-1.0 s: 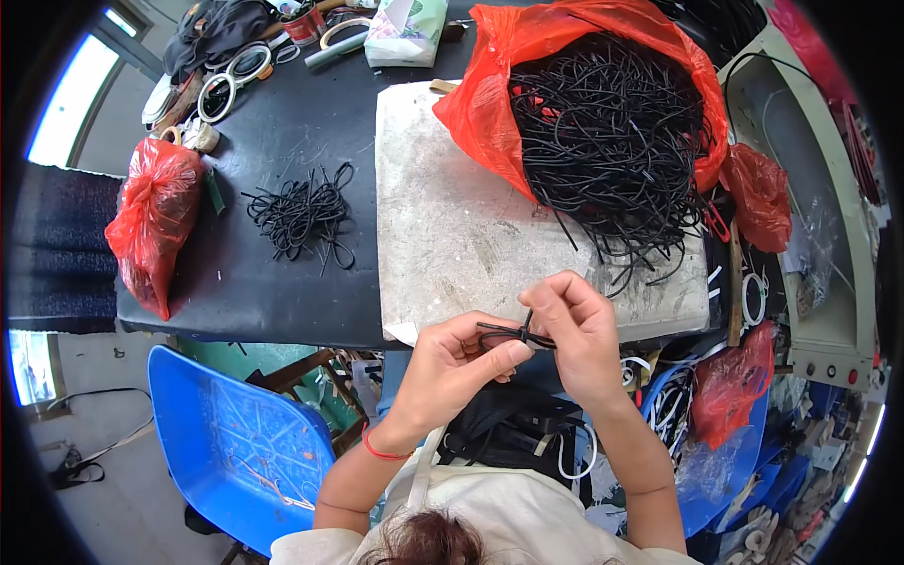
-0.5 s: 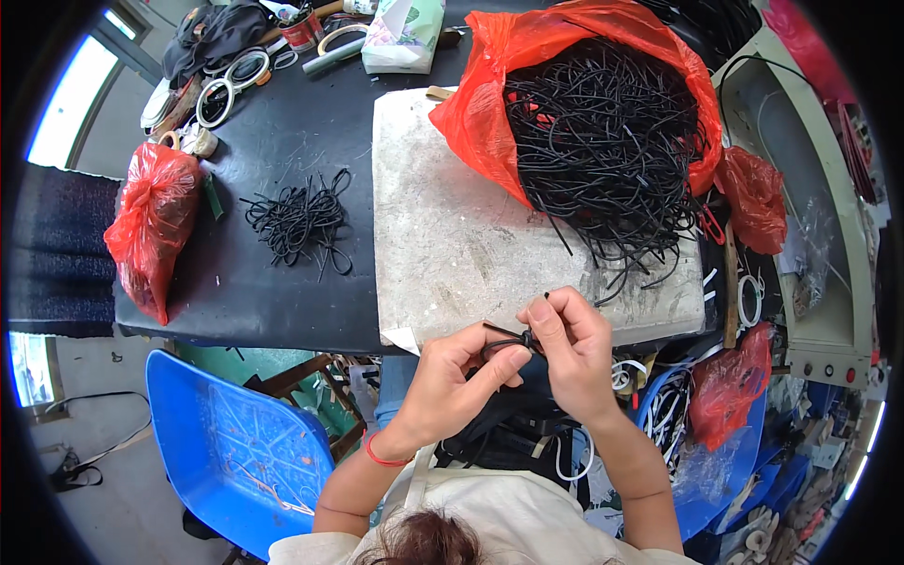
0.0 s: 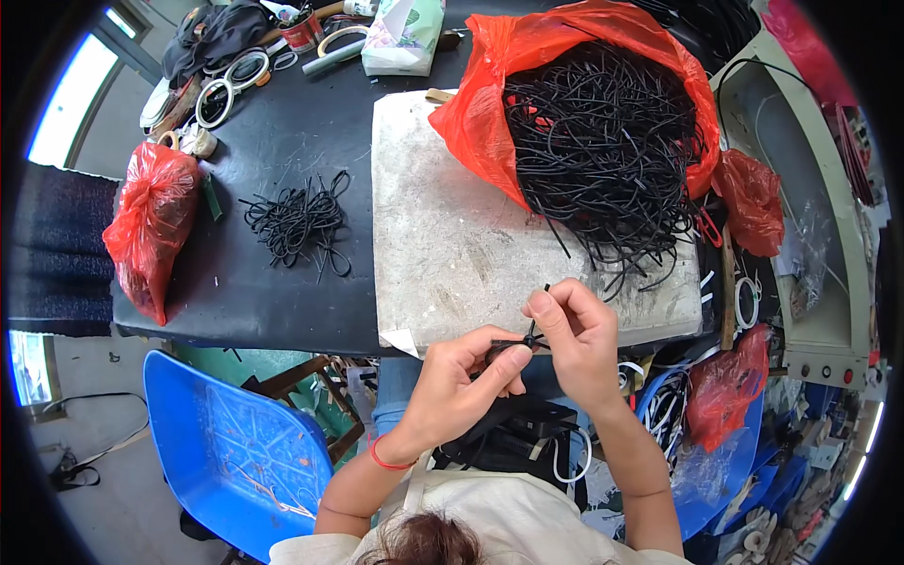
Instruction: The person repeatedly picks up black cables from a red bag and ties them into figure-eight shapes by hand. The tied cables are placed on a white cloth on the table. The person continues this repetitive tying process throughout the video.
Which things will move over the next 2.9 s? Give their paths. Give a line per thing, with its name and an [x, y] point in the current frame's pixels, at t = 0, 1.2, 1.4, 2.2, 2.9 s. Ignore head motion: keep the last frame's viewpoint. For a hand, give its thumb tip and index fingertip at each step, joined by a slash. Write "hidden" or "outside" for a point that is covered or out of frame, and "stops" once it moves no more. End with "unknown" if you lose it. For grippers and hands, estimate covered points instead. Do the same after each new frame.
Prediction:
black cable tied in a bow: [528, 340] [493, 288] [514, 313] [501, 303] [507, 303]
left hand: [523, 352]/[524, 353] [487, 299]/[502, 282] [507, 317]/[523, 310] [492, 309]/[502, 304] [499, 313]/[500, 309]
right hand: [531, 300]/[536, 321] [532, 315]/[529, 314] [538, 290]/[529, 286] [544, 268]/[527, 274] [528, 318]/[516, 309]

